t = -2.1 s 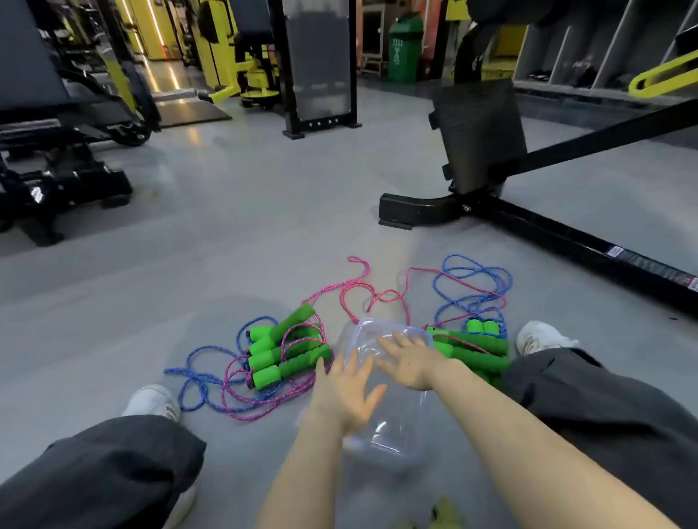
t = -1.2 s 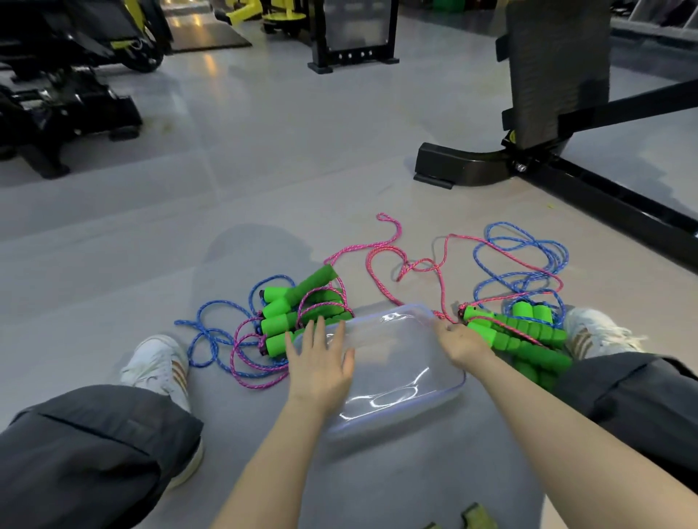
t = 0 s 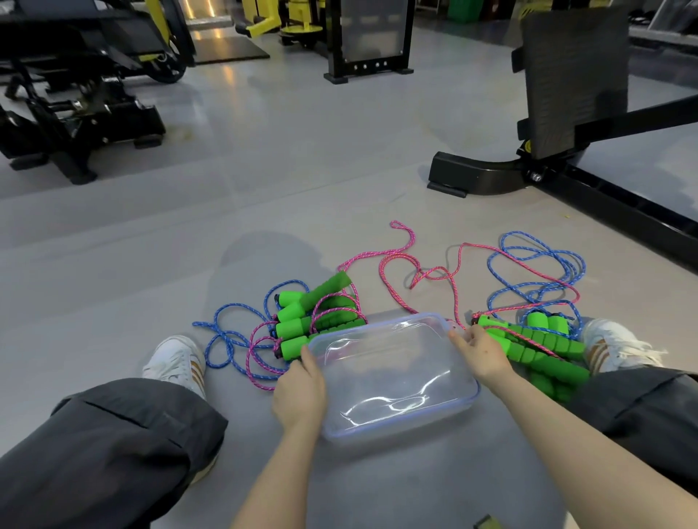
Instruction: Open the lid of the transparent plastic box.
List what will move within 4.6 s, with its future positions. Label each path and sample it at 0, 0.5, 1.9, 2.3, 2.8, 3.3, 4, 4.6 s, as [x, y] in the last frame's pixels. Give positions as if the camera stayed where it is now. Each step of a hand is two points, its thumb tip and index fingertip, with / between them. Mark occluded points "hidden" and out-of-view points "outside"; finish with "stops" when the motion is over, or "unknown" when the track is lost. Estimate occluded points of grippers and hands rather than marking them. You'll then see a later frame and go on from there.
transparent plastic box: [390, 384] [393, 380] [394, 385] [396, 390] [398, 401] [402, 393] stops
transparent lid with blue rim: [390, 373] [392, 370] [391, 371] [394, 383] [396, 391] [402, 378] [405, 331] [411, 284]
left hand: [302, 348]/[304, 370] [312, 344]/[298, 354] [420, 425]/[383, 409] [374, 338]/[360, 327] [385, 350]/[360, 345] [346, 344]/[313, 322] [291, 283]/[329, 308] [363, 292]/[318, 258]
right hand: [447, 329]/[460, 343] [450, 330]/[461, 341] [458, 336]/[473, 332] [388, 310]/[392, 319] [378, 312]/[386, 325] [440, 325]/[448, 317] [484, 327]/[486, 325] [475, 284]/[488, 299]

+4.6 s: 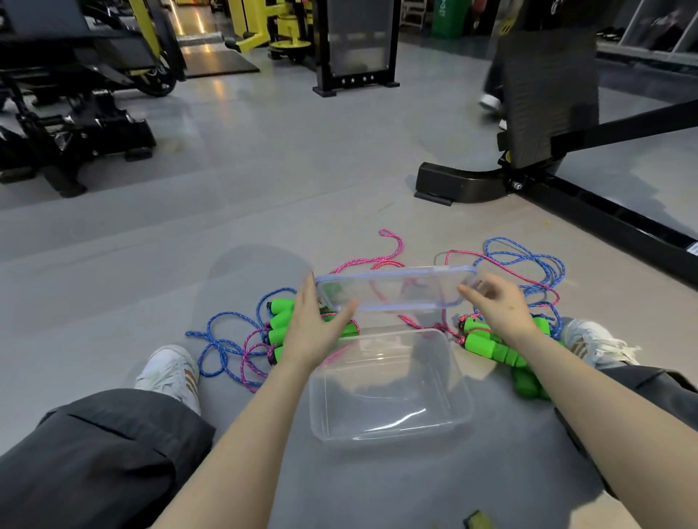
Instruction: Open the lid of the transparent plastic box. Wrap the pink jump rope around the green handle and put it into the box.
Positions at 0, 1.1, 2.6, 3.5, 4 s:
transparent plastic box: [390, 387] [405, 329] [411, 396] [408, 382] [397, 391]
transparent lid with blue rim: [398, 289] [483, 305] [396, 406] [397, 393] [397, 393]
left hand: [353, 297]/[309, 266] [331, 326]/[334, 311] [409, 393]/[395, 351] [410, 383]/[386, 380] [386, 375]/[358, 329]
right hand: [458, 288]/[471, 302] [500, 295]/[501, 294] [473, 361]/[482, 367] [429, 352]/[443, 318] [441, 381]/[452, 334]

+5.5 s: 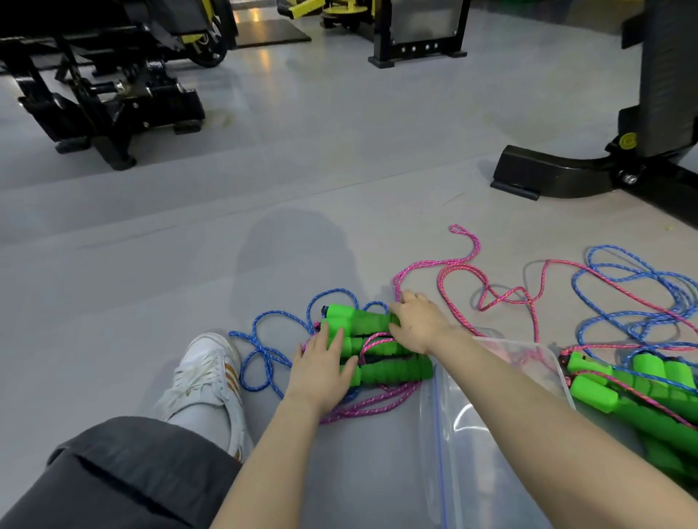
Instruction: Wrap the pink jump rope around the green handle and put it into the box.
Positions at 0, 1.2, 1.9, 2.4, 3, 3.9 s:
pink jump rope with green handles: [382, 359] [392, 225] [380, 184] [462, 130] [420, 268] [382, 272]
blue jump rope with green handles: [354, 321] [377, 196] [333, 175] [284, 212] [332, 366] [332, 366]
left hand: [355, 352]/[341, 321] [340, 271]/[288, 204] [402, 201]/[395, 191] [328, 212]/[309, 217] [403, 297]/[387, 256] [392, 272]/[381, 267]
right hand: [394, 322]/[396, 311] [439, 223]/[420, 182] [391, 160]/[392, 121] [454, 105]/[460, 103] [410, 257]/[417, 249] [394, 244]/[400, 208]

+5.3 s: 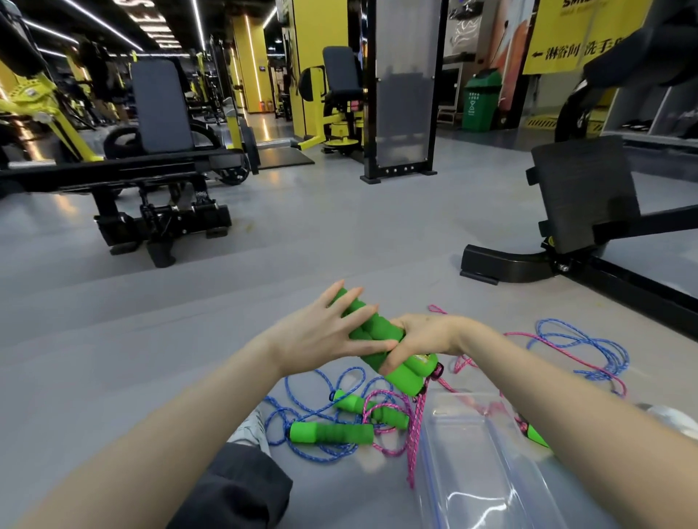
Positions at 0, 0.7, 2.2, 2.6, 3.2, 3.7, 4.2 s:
pink jump rope with green handles: [390, 347] [323, 308] [426, 300] [424, 314] [438, 330] stops
left hand: [335, 336]/[390, 332] [267, 306]/[315, 294] [395, 302]/[430, 291] [392, 311]/[437, 305] [403, 343]/[442, 336] [397, 349]/[437, 339] [411, 342]/[438, 339]
right hand: [378, 372]/[378, 358] [400, 339]/[398, 340] [447, 342]/[433, 261] [453, 333]/[438, 298] [470, 350]/[448, 316] [467, 350]/[446, 317] [463, 364]/[440, 320]

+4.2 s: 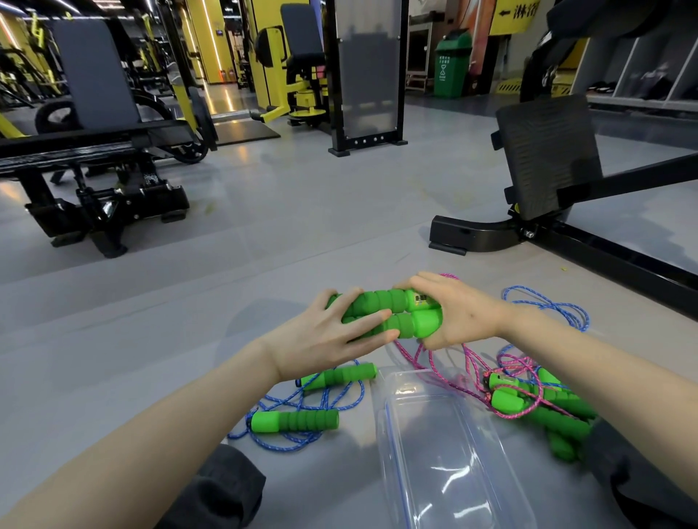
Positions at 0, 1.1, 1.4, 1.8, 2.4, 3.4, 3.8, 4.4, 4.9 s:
pink jump rope with green handles: [393, 314] [349, 278] [336, 253] [324, 257] [363, 245] [371, 260] [371, 324] [357, 264] [368, 300]
left hand: [360, 325]/[391, 320] [319, 296]/[342, 286] [303, 272]/[333, 262] [286, 278]/[317, 266] [320, 267]/[354, 254] [325, 282]/[360, 268] [326, 334]/[358, 331] [302, 295]/[347, 276] [329, 315]/[360, 308]
right hand: [419, 343]/[395, 298] [390, 314]/[402, 321] [445, 297]/[443, 308] [497, 153]/[493, 158] [429, 318]/[423, 269] [381, 317]/[398, 324] [386, 263]/[415, 289] [396, 286]/[385, 306] [407, 284]/[413, 296]

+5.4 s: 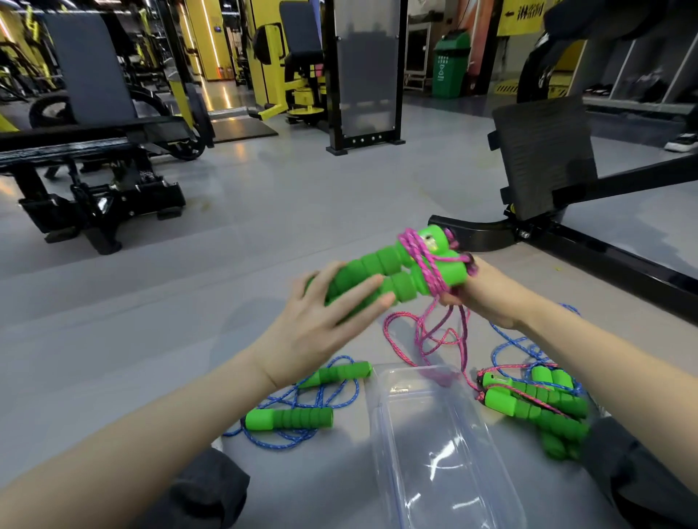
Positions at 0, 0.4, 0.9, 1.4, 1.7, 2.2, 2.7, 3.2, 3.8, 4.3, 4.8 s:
pink jump rope with green handles: [401, 268] [354, 257] [397, 330] [393, 261] [346, 244] [314, 232] [360, 296] [430, 262] [343, 261] [322, 272] [434, 313]
left hand: [338, 301]/[386, 284] [307, 287]/[344, 267] [355, 334]/[386, 332] [332, 290]/[376, 274] [304, 276]/[341, 252] [283, 269]/[307, 243] [318, 315]/[360, 302] [379, 292]/[412, 278] [304, 294]/[340, 269] [264, 309]/[320, 277] [384, 330]/[418, 325]
right hand: [429, 269]/[425, 281] [405, 298]/[398, 310] [401, 273]/[450, 289] [422, 277]/[411, 296] [413, 293]/[404, 299] [424, 249]/[431, 273] [429, 200]/[438, 224] [440, 269]/[447, 284] [391, 284]/[406, 308] [381, 278]/[417, 289] [450, 240]/[467, 262]

